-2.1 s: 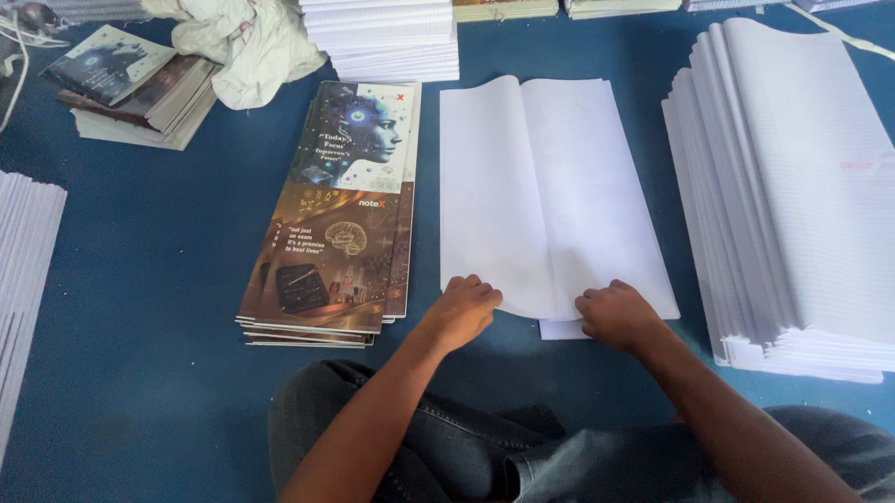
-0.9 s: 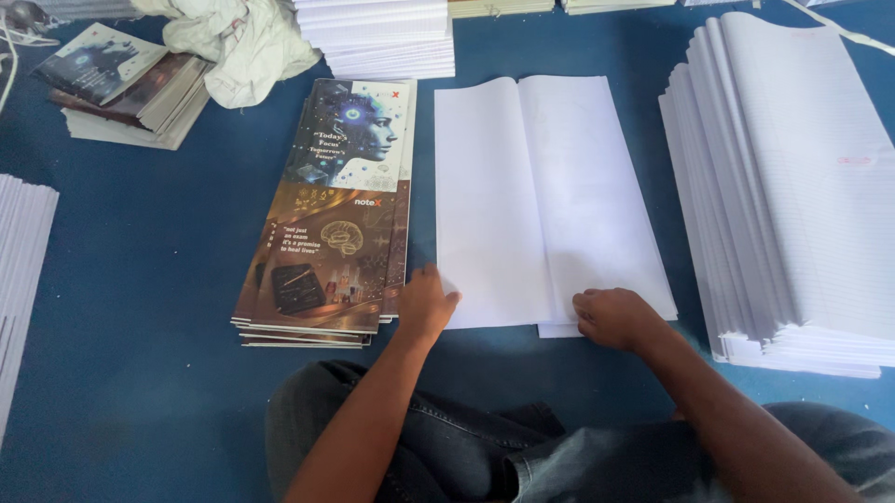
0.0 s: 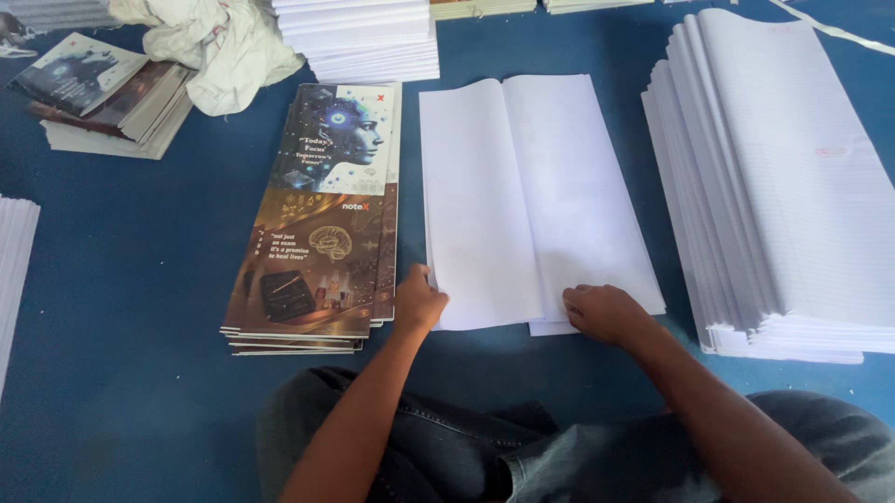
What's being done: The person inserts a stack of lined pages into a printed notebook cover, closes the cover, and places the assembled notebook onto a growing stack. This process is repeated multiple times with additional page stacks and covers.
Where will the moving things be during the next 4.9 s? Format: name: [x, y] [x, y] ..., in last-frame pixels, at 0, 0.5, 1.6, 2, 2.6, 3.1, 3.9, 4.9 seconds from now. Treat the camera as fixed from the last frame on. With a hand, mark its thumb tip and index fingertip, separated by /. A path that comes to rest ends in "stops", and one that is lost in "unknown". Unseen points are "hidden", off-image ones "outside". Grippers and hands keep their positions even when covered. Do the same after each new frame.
folded bundle of lined pages: [794, 162] [794, 162] [795, 157] [794, 162] [792, 166] [783, 177] [785, 161] [599, 190]
white index sheet: [529, 198] [526, 199] [527, 196] [529, 197] [529, 195] [528, 194] [525, 194] [498, 202]
left hand: [443, 295]/[428, 269] [446, 294]/[437, 282] [449, 289]/[439, 283] [442, 286]/[436, 286] [432, 283]/[428, 277] [421, 280]/[418, 272] [439, 281]/[424, 280] [421, 271]/[418, 277]
right hand: [572, 312]/[578, 311] [582, 283]/[583, 281] [747, 217]/[771, 192] [736, 218]/[763, 195] [791, 187]/[856, 221] [785, 220]/[843, 237] [826, 177]/[851, 174] [631, 208]/[640, 194]

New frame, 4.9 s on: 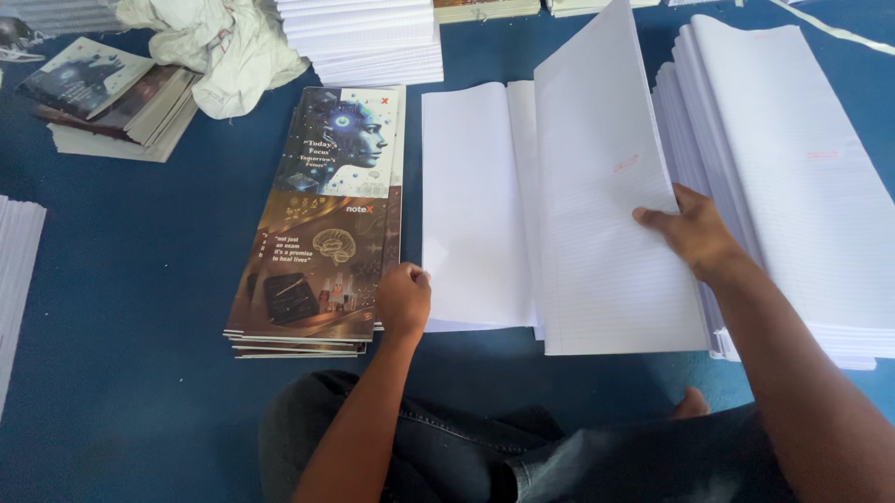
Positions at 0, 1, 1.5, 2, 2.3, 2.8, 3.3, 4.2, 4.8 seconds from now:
white index sheet: [503, 207] [507, 213] [555, 205] [574, 207] [573, 204] [570, 198] [566, 196] [565, 206] [555, 222]
left hand: [425, 275]/[423, 282] [462, 257]/[452, 271] [553, 242]/[562, 252] [519, 244]/[494, 230] [507, 223]/[512, 213] [502, 219]/[511, 208] [500, 217]/[509, 206] [506, 224]/[514, 229] [507, 239]/[512, 242]
right hand: [638, 215]/[647, 201] [621, 216]/[629, 203] [607, 229]/[612, 213] [606, 232]/[612, 211] [603, 227]/[604, 205] [602, 222]/[597, 212] [598, 224]/[596, 211] [595, 224]/[590, 217] [586, 228]/[587, 226]

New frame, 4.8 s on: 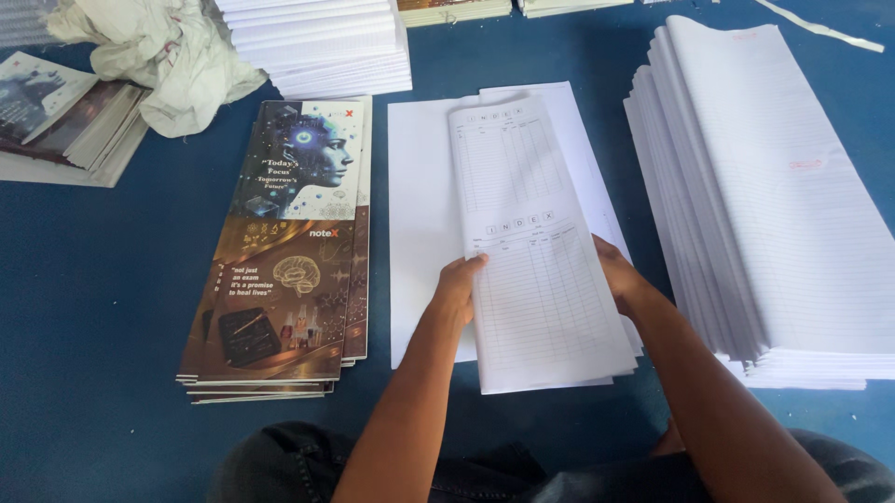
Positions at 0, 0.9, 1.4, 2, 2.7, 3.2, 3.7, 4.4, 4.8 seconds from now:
white index sheet: [533, 238] [539, 236] [532, 241] [545, 233] [544, 238] [547, 238] [560, 223] [556, 218] [565, 225]
printed notebook cover: [287, 228] [287, 228] [287, 228] [287, 228] [318, 227] [381, 218] [428, 230] [443, 224] [483, 229]
left hand: [484, 256]/[490, 259] [487, 247]/[492, 253] [488, 262]/[490, 262] [421, 242]/[421, 242] [381, 277]/[346, 264] [444, 245]/[419, 242] [490, 268]/[462, 251] [506, 253]/[493, 244] [546, 261]/[539, 254]
right hand: [563, 246]/[565, 242] [599, 224]/[585, 245] [560, 266]/[568, 261] [574, 255]/[579, 243] [576, 262]/[581, 253] [576, 263]/[583, 248] [590, 251]/[595, 227] [580, 243]/[585, 219] [565, 253]/[564, 235]

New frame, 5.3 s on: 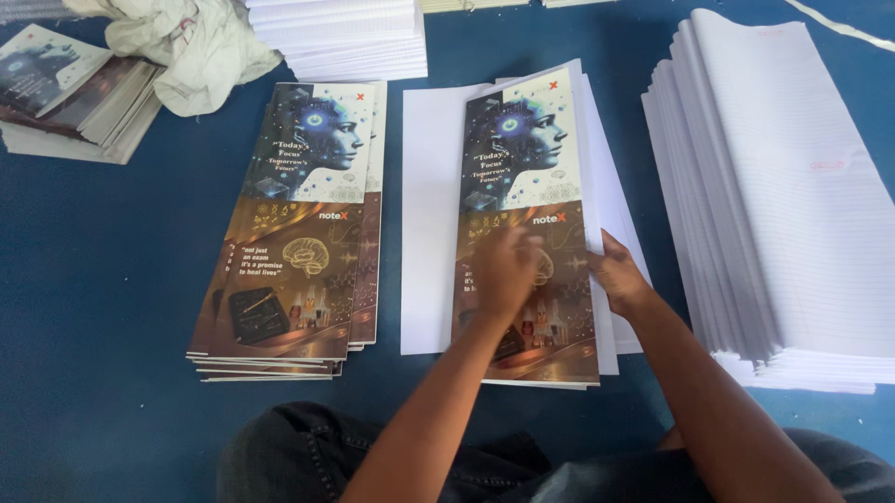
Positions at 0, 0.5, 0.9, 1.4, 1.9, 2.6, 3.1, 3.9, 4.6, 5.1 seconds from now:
printed notebook cover: [524, 221] [524, 208] [524, 204] [526, 202] [526, 198] [530, 193] [523, 206] [520, 216] [498, 210] [413, 192]
left hand: [535, 236]/[526, 236] [464, 241]/[455, 217] [464, 239]/[453, 218] [466, 238]/[456, 214] [467, 238]/[457, 213] [473, 230]/[460, 205] [486, 247]/[465, 209] [481, 252]/[460, 218] [460, 240]/[435, 206] [374, 226]/[347, 188]
right hand: [572, 250]/[573, 228] [574, 241]/[567, 224] [574, 241]/[569, 220] [576, 245]/[570, 220] [573, 243]/[567, 219] [576, 244]/[572, 223] [563, 249]/[564, 225] [579, 241]/[573, 247] [564, 233]/[557, 240] [488, 212]/[484, 217]

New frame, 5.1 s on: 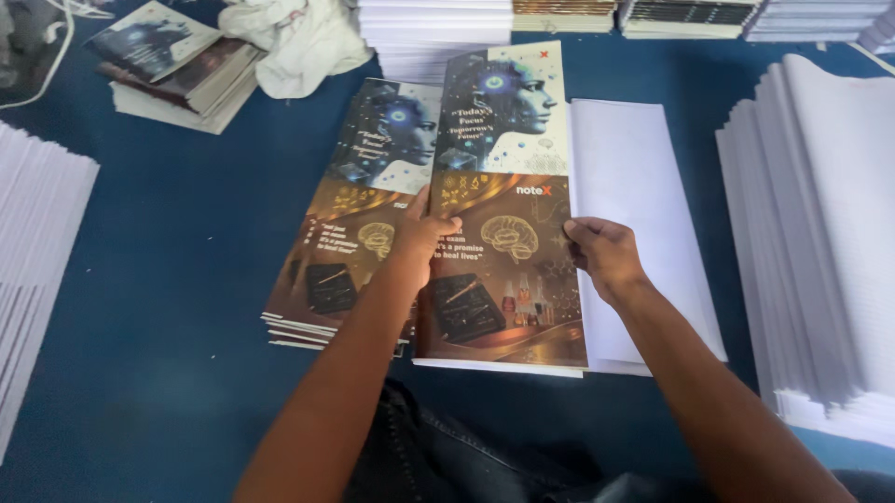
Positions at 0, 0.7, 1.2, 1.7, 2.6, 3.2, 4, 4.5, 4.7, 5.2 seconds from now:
printed notebook cover: [501, 196] [298, 159] [204, 229] [187, 276] [185, 283] [174, 273] stops
left hand: [458, 223]/[433, 185] [249, 201]/[217, 162] [148, 271]/[122, 237] [130, 315]/[111, 283] [159, 315]/[140, 302] [291, 218]/[284, 197] [478, 270]/[470, 253] [490, 294]/[477, 272] [488, 300]/[482, 282] [476, 295]/[487, 283]
right hand: [568, 224]/[561, 228] [367, 178]/[368, 184] [269, 245]/[273, 251] [233, 294]/[238, 302] [204, 306]/[222, 316] [334, 235]/[339, 233] [517, 266]/[520, 260] [558, 321]/[559, 307] [560, 331]/[559, 311] [569, 325]/[567, 305]

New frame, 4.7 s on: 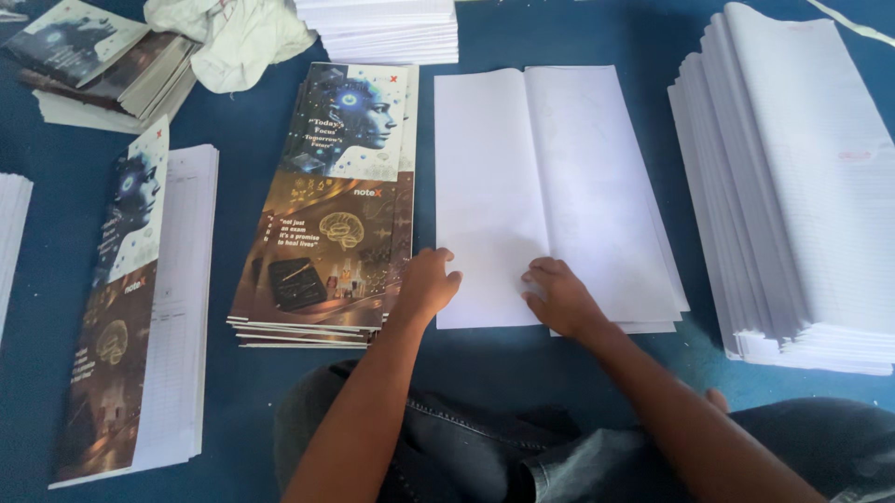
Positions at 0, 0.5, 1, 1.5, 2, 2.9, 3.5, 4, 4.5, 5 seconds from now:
folded bundle of lined pages: [821, 163] [821, 163] [821, 163] [814, 158] [813, 155] [810, 152] [776, 164] [755, 167] [758, 162] [761, 169]
left hand: [457, 274]/[449, 257] [444, 271]/[453, 258] [457, 269]/[467, 252] [455, 277]/[463, 258] [508, 274]/[514, 252] [804, 270]/[786, 279] [738, 247]/[726, 255] [740, 229]/[717, 231] [717, 224]/[705, 217] [712, 243]/[692, 221]
right hand: [529, 296]/[527, 277] [536, 290]/[533, 271] [698, 223]/[705, 202] [778, 236]/[804, 204] [785, 224]/[804, 203] [793, 202]/[802, 195] [810, 214]/[869, 233] [795, 213]/[835, 235] [840, 188]/[834, 215] [829, 192]/[819, 210]

